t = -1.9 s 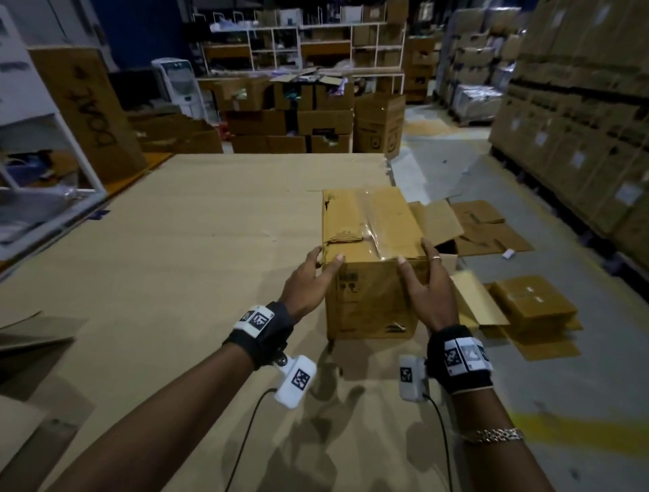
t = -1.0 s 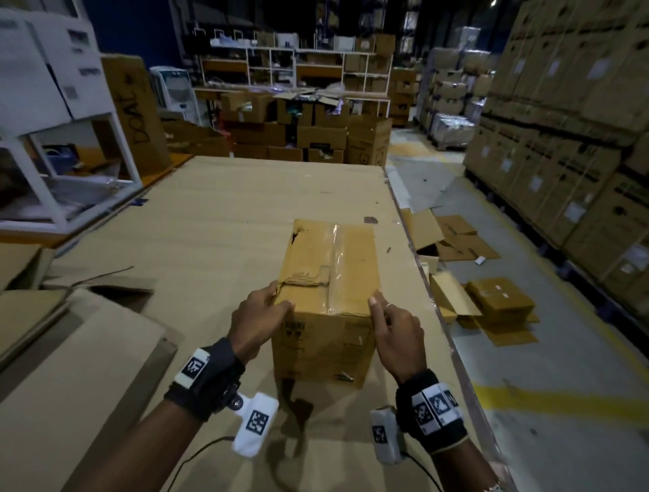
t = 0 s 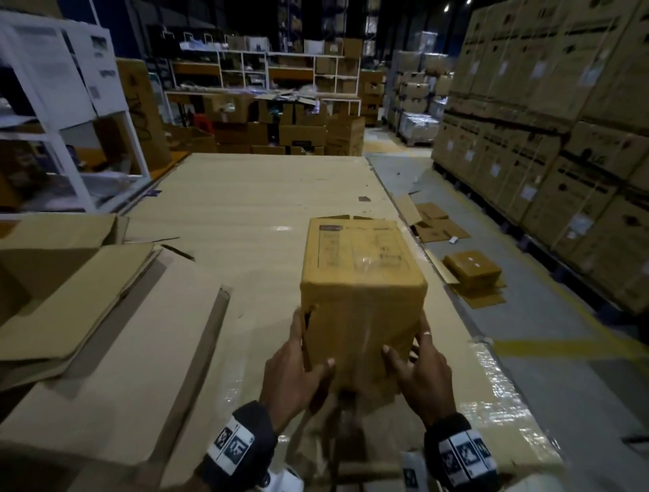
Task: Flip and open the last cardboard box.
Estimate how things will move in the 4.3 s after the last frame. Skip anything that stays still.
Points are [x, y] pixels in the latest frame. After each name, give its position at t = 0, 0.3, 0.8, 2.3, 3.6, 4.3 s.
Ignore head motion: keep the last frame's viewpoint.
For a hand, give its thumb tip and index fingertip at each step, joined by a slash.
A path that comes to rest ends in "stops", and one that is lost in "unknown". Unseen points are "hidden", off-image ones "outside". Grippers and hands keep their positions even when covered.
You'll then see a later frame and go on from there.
small brown cardboard box: [362, 304] [355, 305] [350, 312] [360, 325] [356, 314] [369, 304]
left hand: [340, 356]/[303, 301] [339, 298]/[317, 252] [318, 337]/[314, 304] [327, 313]/[336, 304] [400, 275]/[407, 275] [374, 268]/[379, 250]
right hand: [383, 346]/[416, 311] [383, 300]/[407, 260] [390, 342]/[396, 310] [373, 361]/[371, 340] [412, 297]/[410, 285] [402, 290]/[402, 259]

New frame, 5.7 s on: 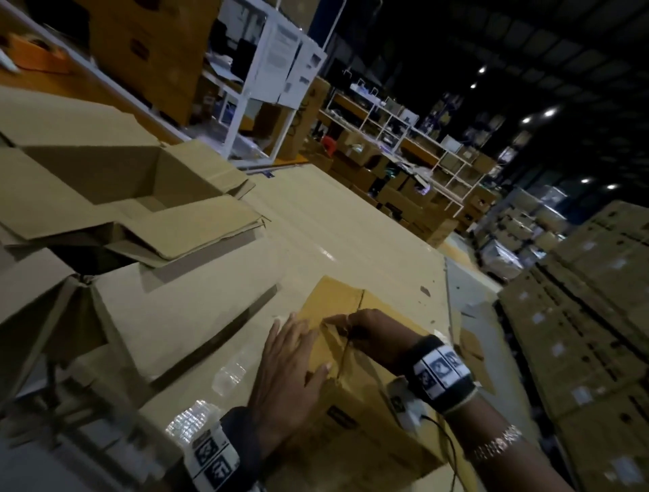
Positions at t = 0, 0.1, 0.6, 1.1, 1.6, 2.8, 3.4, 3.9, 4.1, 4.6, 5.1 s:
small brown cardboard box: [357, 391] [355, 393] [368, 389] [367, 397] [367, 398] [375, 404] [373, 409] [375, 408] [380, 409] [387, 407] [386, 382]
left hand: [335, 360]/[323, 319] [346, 373]/[327, 335] [344, 353]/[343, 337] [349, 357]/[345, 336] [366, 353]/[363, 326] [367, 418]/[369, 411] [367, 415]/[369, 407] [372, 426]/[374, 412] [382, 415]/[388, 388] [392, 345]/[392, 332] [383, 333]/[388, 322]
right hand: [351, 335]/[324, 321] [349, 338]/[328, 330] [352, 331]/[344, 312] [378, 360]/[373, 319] [404, 396]/[409, 364] [375, 431]/[369, 413] [404, 452]/[390, 445] [411, 435]/[419, 426] [440, 409]/[453, 370] [442, 365]/[429, 334] [417, 368]/[412, 355]

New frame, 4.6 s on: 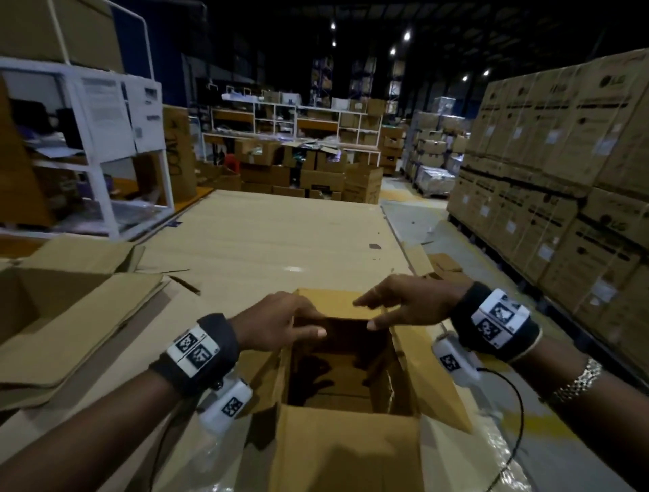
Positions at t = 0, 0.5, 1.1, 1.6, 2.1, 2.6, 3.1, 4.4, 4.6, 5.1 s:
small brown cardboard box: [347, 391] [346, 363] [335, 362] [338, 363] [340, 365] [341, 372] [343, 388] [340, 385] [343, 379] [348, 375]
left hand: [324, 331]/[325, 317] [320, 322]/[325, 307] [307, 297]/[321, 284] [314, 293]/[326, 285] [314, 292]/[318, 284] [315, 294]/[319, 274] [308, 370]/[316, 341] [276, 372]/[245, 327] [290, 363]/[275, 323] [281, 363]/[276, 315]
right hand: [372, 323]/[353, 300] [364, 335]/[361, 322] [361, 295]/[336, 285] [353, 293]/[333, 290] [364, 296]/[355, 298] [366, 308]/[356, 288] [390, 389]/[374, 349] [416, 401]/[428, 343] [412, 375]/[410, 348] [415, 378]/[431, 340]

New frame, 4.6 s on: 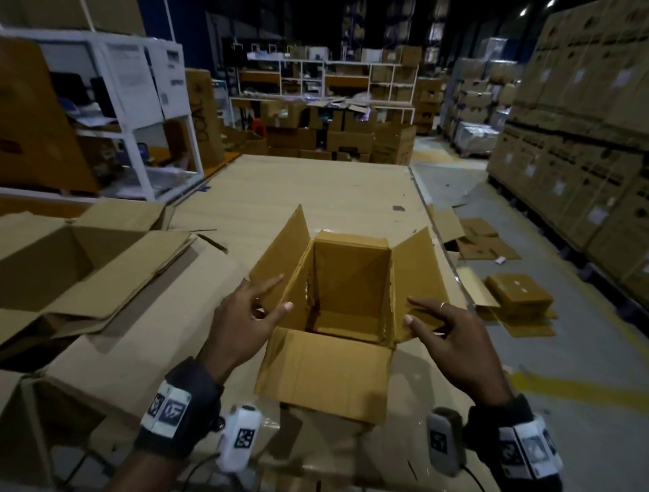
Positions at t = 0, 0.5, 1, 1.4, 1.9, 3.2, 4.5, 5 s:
small brown cardboard box: [342, 320] [348, 317] [346, 322] [300, 300] [98, 254] outside outside outside
left hand: [293, 303]/[281, 270] [289, 305]/[284, 263] [281, 324]/[278, 280] [215, 315]/[209, 264] outside outside outside outside
right hand: [406, 318]/[408, 295] [411, 322]/[429, 288] [401, 325]/[400, 302] [359, 309]/[361, 278] [200, 269]/[202, 229] [19, 243]/outside [10, 244]/outside [16, 264]/[27, 259]

